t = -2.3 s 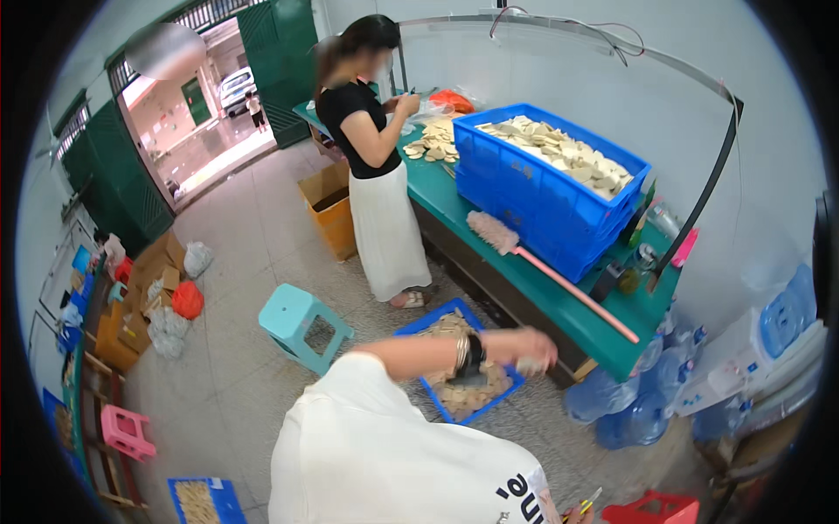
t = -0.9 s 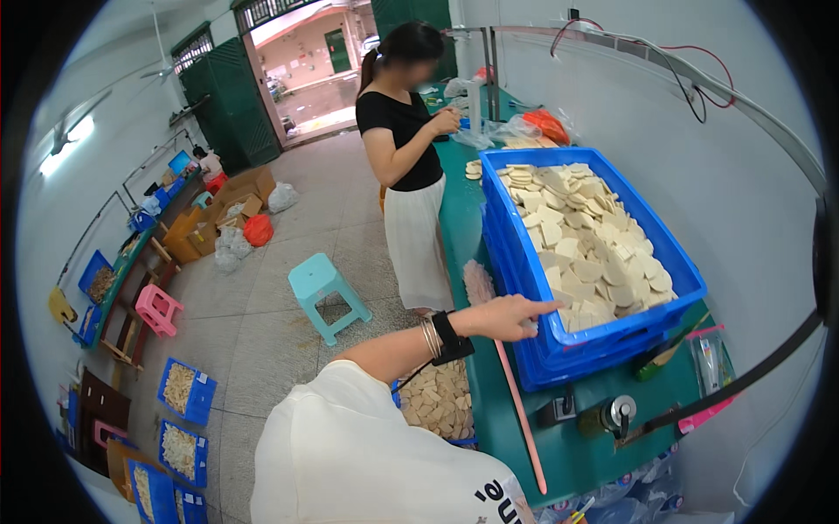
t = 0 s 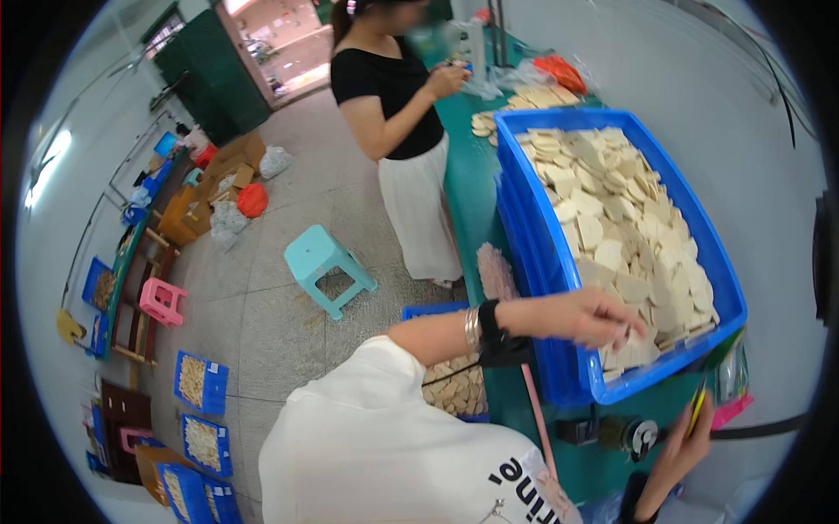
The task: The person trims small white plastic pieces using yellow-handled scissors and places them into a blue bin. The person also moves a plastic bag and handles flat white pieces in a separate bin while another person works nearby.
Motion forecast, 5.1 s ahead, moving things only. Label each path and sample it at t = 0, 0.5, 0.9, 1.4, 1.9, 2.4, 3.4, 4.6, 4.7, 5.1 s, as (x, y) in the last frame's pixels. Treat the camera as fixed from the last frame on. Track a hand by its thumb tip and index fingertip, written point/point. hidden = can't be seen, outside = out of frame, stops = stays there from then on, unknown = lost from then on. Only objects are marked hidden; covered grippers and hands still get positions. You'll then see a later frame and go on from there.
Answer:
yellow-handled scissors: (697, 406) (683, 332) (663, 468) (632, 518) (618, 509) (622, 498) (620, 494) (621, 494) (617, 495) (649, 497)
small white plastic piece: hidden (637, 316) (621, 400) (602, 481) (608, 474) (607, 480) (604, 480) (604, 487) stops
left hand: (619, 336)/(638, 337) (657, 301)/(661, 309) (649, 386)/(653, 389) (625, 479)/(633, 477) (614, 482)/(634, 456) (612, 487)/(633, 464) (609, 489)/(627, 468) (605, 504)/(619, 478) stops
right hand: (689, 408)/(701, 390) (680, 338)/(689, 321) (657, 470)/(666, 457) outside/(638, 513) (613, 512)/(632, 500) (615, 505)/(634, 494) (613, 501)/(632, 491) (615, 490)/(626, 487) (613, 492)/(624, 488) (638, 485)/(638, 483)

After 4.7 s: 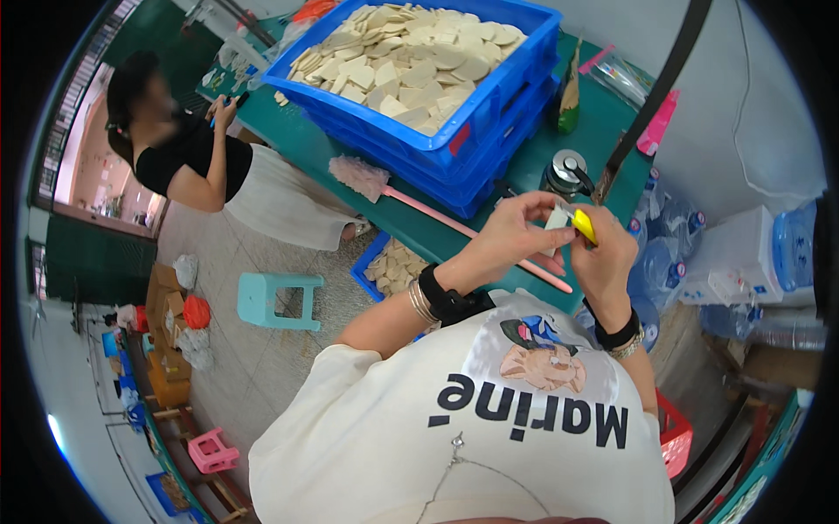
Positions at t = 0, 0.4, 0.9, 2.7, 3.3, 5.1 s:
yellow-handled scissors: (582, 223) (627, 204) (606, 217) (675, 272) (682, 352) (698, 275)
small white plastic piece: (557, 225) (552, 229) (565, 232) (633, 266) (662, 325) (668, 262)
left hand: (570, 234)/(568, 209) (566, 234)/(567, 211) (569, 238)/(574, 207) (417, 383)/(400, 317) (421, 121)/(488, 85) (432, 93)/(440, 86)
right hand: (578, 225)/(578, 209) (601, 203)/(602, 203) (579, 216)/(582, 226) (659, 263)/(656, 270) (681, 333)/(676, 338) (687, 252)/(686, 264)

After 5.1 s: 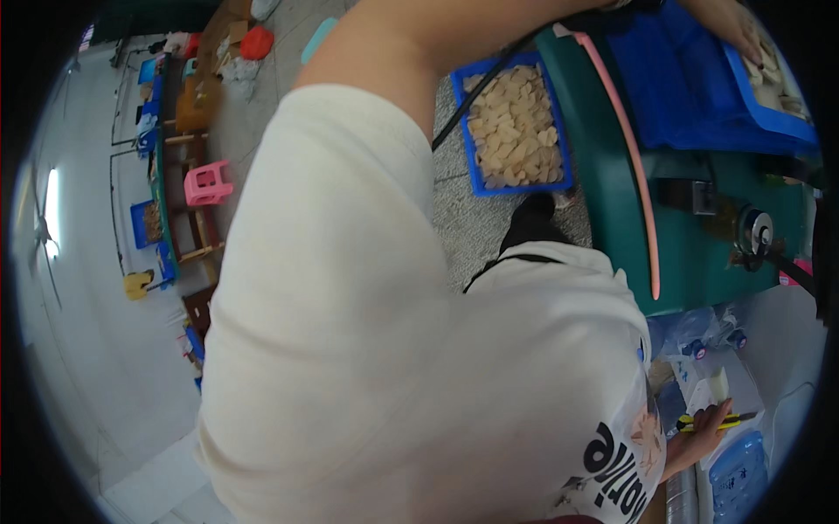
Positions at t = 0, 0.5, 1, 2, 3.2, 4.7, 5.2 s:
yellow-handled scissors: (717, 422) (645, 456) (639, 458) (606, 417) (658, 437) (666, 467) (667, 463)
small white plastic piece: (718, 385) (659, 423) (656, 427) (640, 403) (673, 408) (683, 431) (683, 425)
left hand: (749, 55)/(748, 51) (722, 131)/(716, 84) (728, 90)/(714, 67) unknown
right hand: (731, 401)/(721, 403) (657, 446)/(654, 441) (653, 447)/(649, 442) (630, 429)/(637, 422) (674, 424)/(673, 417) (681, 449)/(675, 454) (686, 441)/(677, 441)

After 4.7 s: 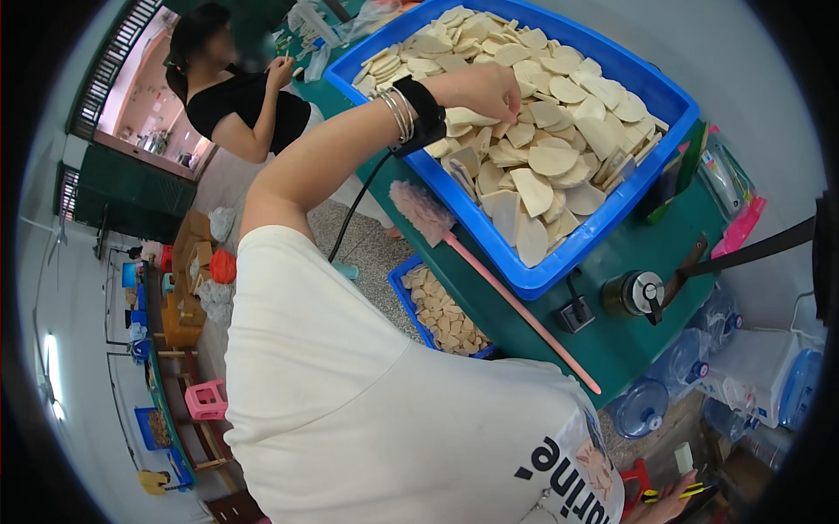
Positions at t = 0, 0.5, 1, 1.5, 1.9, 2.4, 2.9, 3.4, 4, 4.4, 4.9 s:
yellow-handled scissors: (684, 491) (684, 488) (694, 473) (689, 476) (690, 462) hidden hidden hidden hidden hidden hidden
small white plastic piece: (683, 458) (681, 455) (687, 443) (682, 446) (684, 441) (683, 445) (689, 444) hidden hidden hidden hidden
flat white half-round piece: hidden (499, 114) (499, 83) (478, 94) (477, 89) (477, 93) (452, 86) (438, 82) (419, 58) (405, 59) (401, 61)
left hand: (512, 124)/(507, 110) (497, 124)/(486, 117) (492, 92)/(503, 81) (482, 79)/(505, 78) (495, 89)/(497, 81) (500, 85)/(496, 86) (447, 59)/(466, 71) (428, 57)/(447, 65) (410, 38)/(426, 44) (392, 37)/(412, 46) (387, 41)/(405, 49)
right hand: (687, 473)/(690, 475) (689, 464)/(686, 466) (695, 454)/(688, 453) (693, 458)/(687, 453) (692, 459)/(687, 452) (691, 459)/(685, 454) (693, 450)/(685, 450) (699, 444)/(689, 448) (712, 442)/(699, 452) (721, 433)/(707, 450) (727, 435)/(716, 444)

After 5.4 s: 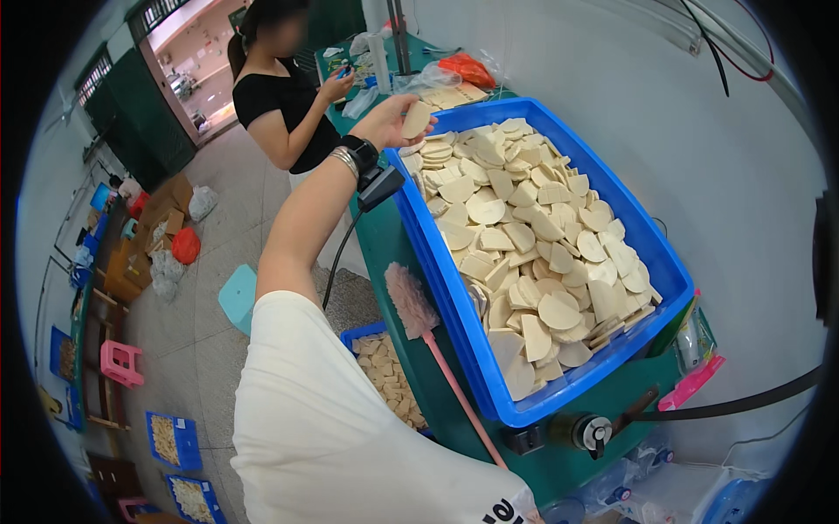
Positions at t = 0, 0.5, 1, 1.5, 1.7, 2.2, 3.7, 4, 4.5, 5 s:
flat white half-round piece: (417, 119) (406, 130) (418, 131) (472, 136) (449, 109) (421, 113) hidden hidden hidden hidden
left hand: (415, 92)/(427, 109) (410, 104)/(419, 121) (425, 107)/(433, 122) (476, 112)/(486, 127) (446, 94)/(459, 104) (411, 97)/(430, 99) (484, 197)/(478, 182) (492, 204)/(478, 186) (536, 185)/(554, 179) (540, 194)/(555, 195)

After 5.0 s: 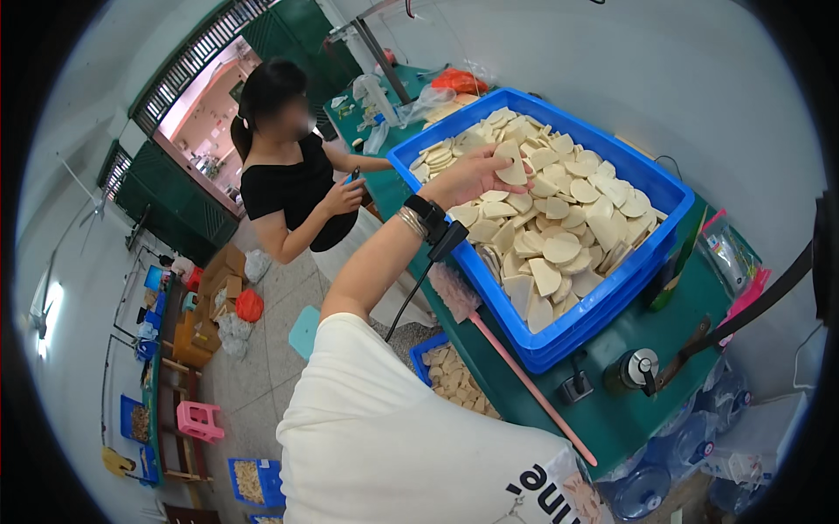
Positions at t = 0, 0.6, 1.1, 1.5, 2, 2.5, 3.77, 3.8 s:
left hand: (510, 158)/(527, 155) (509, 151)/(509, 150) (518, 150)/(526, 149) (520, 141)/(527, 150) (512, 135)/(522, 155) (532, 165)/(525, 153) (588, 202)/(580, 191) (589, 200)/(581, 191)
right hand: (667, 510)/(672, 507) (664, 511)/(670, 508) (664, 512)/(673, 508) (665, 513)/(675, 508) (665, 516)/(675, 511) outside stops

